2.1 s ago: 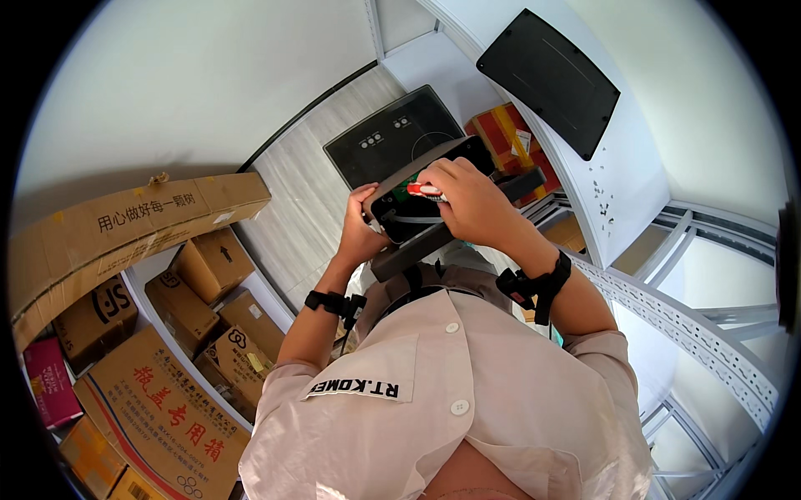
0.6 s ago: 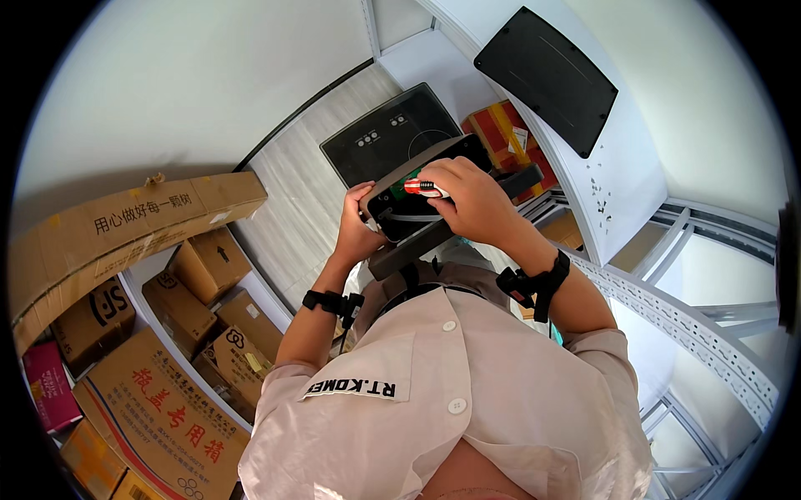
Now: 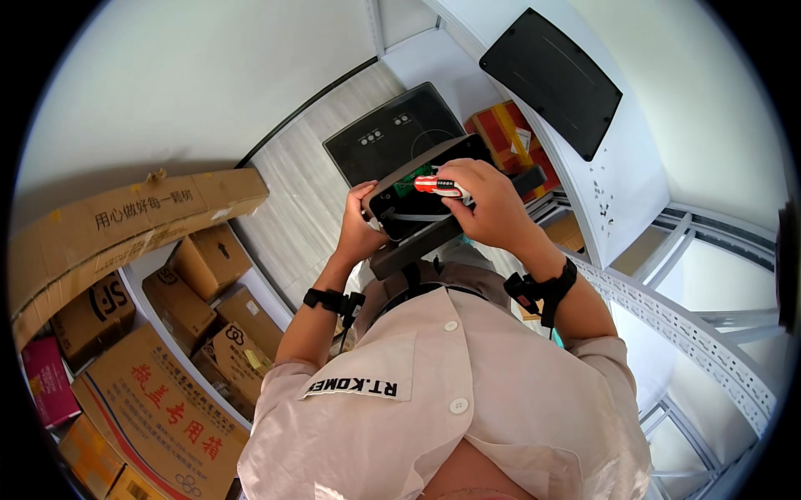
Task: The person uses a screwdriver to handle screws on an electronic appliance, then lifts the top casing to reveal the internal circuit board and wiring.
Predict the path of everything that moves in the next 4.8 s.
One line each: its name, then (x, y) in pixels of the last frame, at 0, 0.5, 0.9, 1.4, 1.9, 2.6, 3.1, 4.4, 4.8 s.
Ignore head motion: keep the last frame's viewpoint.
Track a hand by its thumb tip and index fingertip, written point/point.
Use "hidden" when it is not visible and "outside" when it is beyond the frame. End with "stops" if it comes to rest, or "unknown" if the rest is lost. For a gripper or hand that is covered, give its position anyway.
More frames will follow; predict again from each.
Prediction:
red and white screwdriver: (434, 185) (427, 187) (437, 183) (433, 184) (554, 178) (631, 198) (618, 194) (633, 207) (629, 193)
black appliance casing with green circuit board: (428, 197) (429, 199) (429, 197) (430, 198) (433, 195) (426, 195) (407, 190) stops
left hand: (401, 227)/(373, 185) (403, 228)/(375, 186) (404, 227)/(375, 187) (401, 226)/(375, 187) (401, 228)/(375, 185) (392, 227)/(366, 184) (375, 217)/(356, 184) stops
right hand: (450, 200)/(442, 177) (437, 197)/(434, 175) (445, 194)/(447, 170) (438, 194)/(443, 169) (586, 187)/(594, 167) (648, 212)/(642, 211) (637, 208)/(639, 215) (606, 178)/(609, 167) (631, 205)/(635, 197)

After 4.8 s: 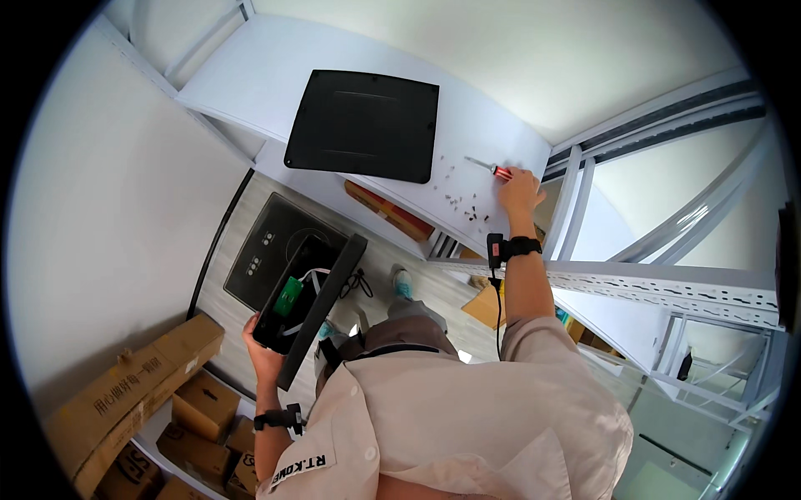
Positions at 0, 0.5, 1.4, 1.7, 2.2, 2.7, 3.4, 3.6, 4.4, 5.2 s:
red and white screwdriver: (501, 172) (400, 220) (308, 276) (305, 278) (304, 274) (324, 246) (317, 246) (321, 247) (333, 254) (318, 249)
black appliance casing with green circuit board: (300, 297) (310, 296) (308, 297) (310, 298) (310, 299) (312, 296) (309, 295) (311, 300) (318, 299) (312, 293)
left hand: (288, 333)/(257, 315) (301, 336)/(260, 314) (295, 331)/(265, 312) (305, 332)/(265, 312) (306, 333)/(267, 311) (302, 333)/(266, 312) (300, 327)/(263, 312) (303, 334)/(264, 319) (304, 346)/(276, 306) (286, 327)/(281, 279)
right hand: (510, 182)/(511, 170) (423, 229)/(413, 202) (320, 273)/(320, 264) (317, 272)/(319, 266) (315, 270)/(318, 258) (332, 244)/(342, 229) (320, 249)/(327, 236) (325, 252)/(333, 239) (341, 248)/(346, 245) (330, 250)/(329, 243)

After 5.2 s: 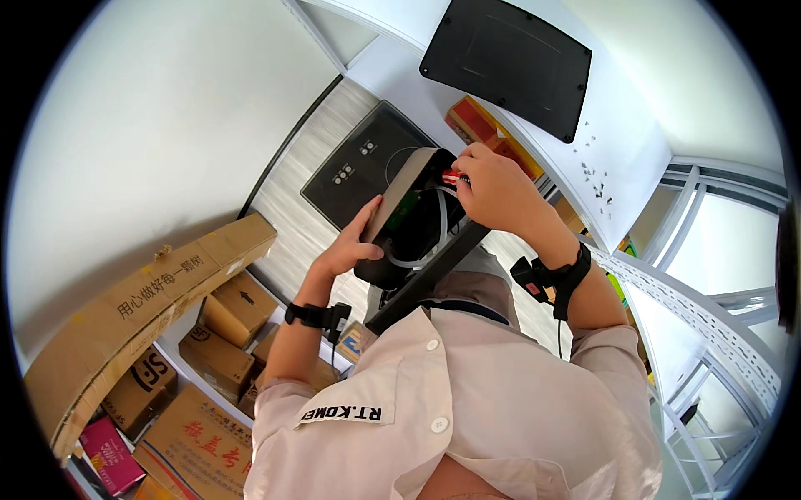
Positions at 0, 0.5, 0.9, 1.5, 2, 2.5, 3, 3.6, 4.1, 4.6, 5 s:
right hand: (464, 181)/(460, 171) (460, 181)/(461, 171) (463, 178)/(466, 172) (461, 177)/(462, 171) (456, 179)/(458, 173) (455, 177)/(459, 172) (457, 179)/(461, 172) (454, 178)/(457, 172) (447, 179)/(466, 174) (442, 191)/(448, 171) (441, 186)/(447, 164)

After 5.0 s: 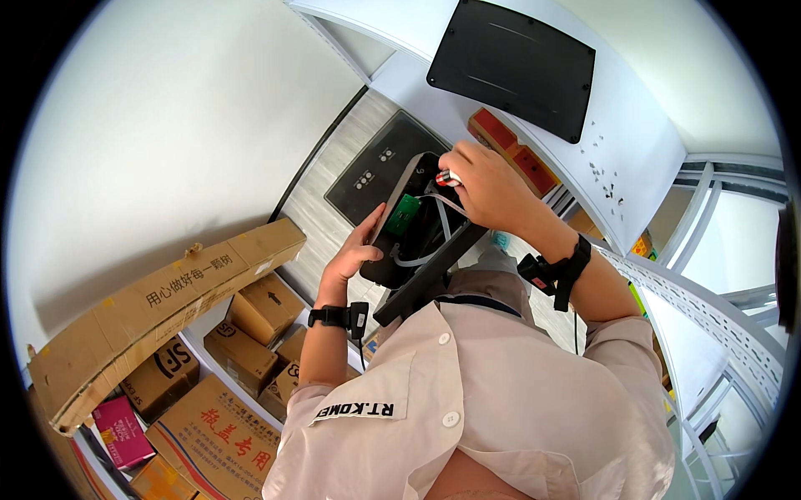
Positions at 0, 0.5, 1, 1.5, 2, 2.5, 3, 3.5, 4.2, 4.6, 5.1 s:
red and white screwdriver: (447, 179) (445, 178) (445, 176) (447, 177) (446, 174) (440, 174) (436, 177) (439, 179) (656, 162) (637, 181) (638, 179)
right hand: (446, 187)/(451, 166) (458, 186)/(448, 172) (444, 177)/(459, 163) (459, 181)/(465, 162) (474, 176)/(466, 157) (460, 182)/(454, 160) (454, 181)/(441, 161) (463, 182)/(447, 166) (672, 177)/(674, 173) (649, 188)/(651, 193) (642, 178)/(651, 177)

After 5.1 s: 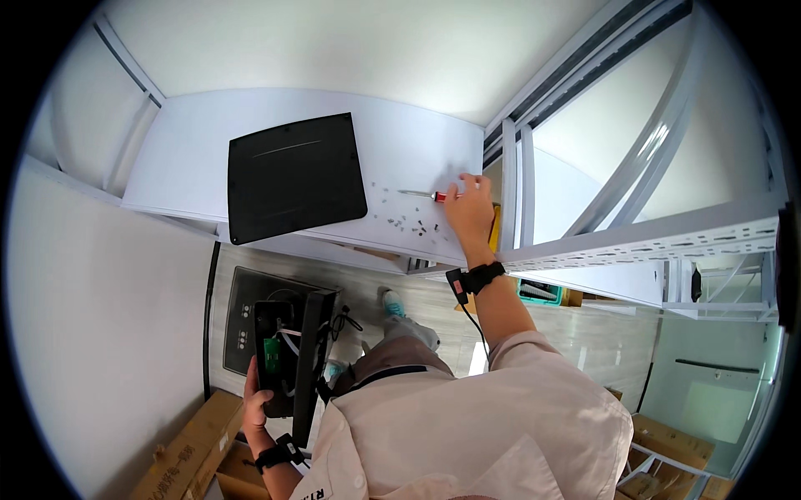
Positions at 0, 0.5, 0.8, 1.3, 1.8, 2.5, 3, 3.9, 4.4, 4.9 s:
red and white screwdriver: (441, 196) (457, 199) (457, 199) (457, 199) (457, 199) (446, 199) (437, 195) (262, 347) (263, 339) (262, 337)
left hand: (266, 395)/(258, 355) (266, 400)/(257, 360) (267, 399)/(260, 358) (267, 399)/(258, 358) (269, 399)/(258, 359) (269, 397)/(257, 357) (270, 394)/(256, 353) (276, 384)/(257, 348) stops
right hand: (449, 189)/(457, 181) (403, 195)/(403, 193) (404, 193)/(404, 194) (403, 195)/(405, 193) (399, 195)/(401, 196) (463, 202)/(458, 189) (452, 206)/(455, 193) (289, 326)/(286, 309) (281, 322)/(282, 306) (283, 318)/(279, 306)

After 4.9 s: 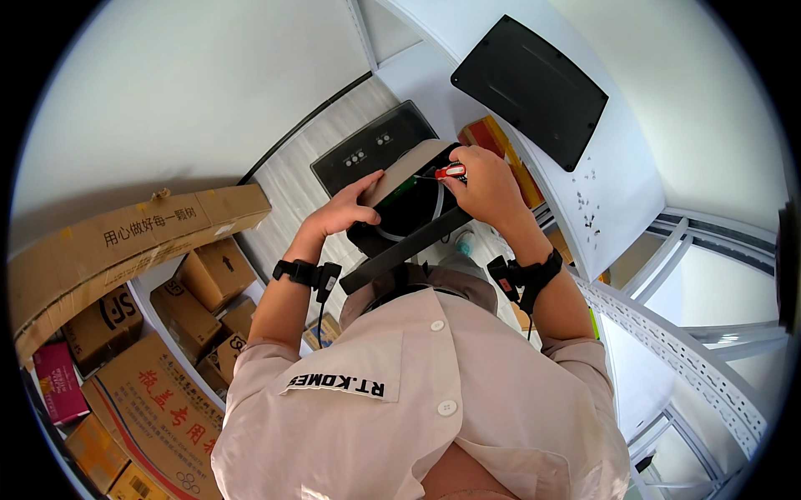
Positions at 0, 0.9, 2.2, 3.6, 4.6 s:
left hand: (376, 217)/(381, 173) (375, 217)/(380, 172) (372, 221)/(378, 180) (366, 230)/(374, 181) (367, 227)/(376, 177)
right hand: (449, 174)/(457, 163) (443, 173)/(460, 162) (445, 180)/(457, 173) (446, 170)/(446, 146) (450, 171)/(447, 155)

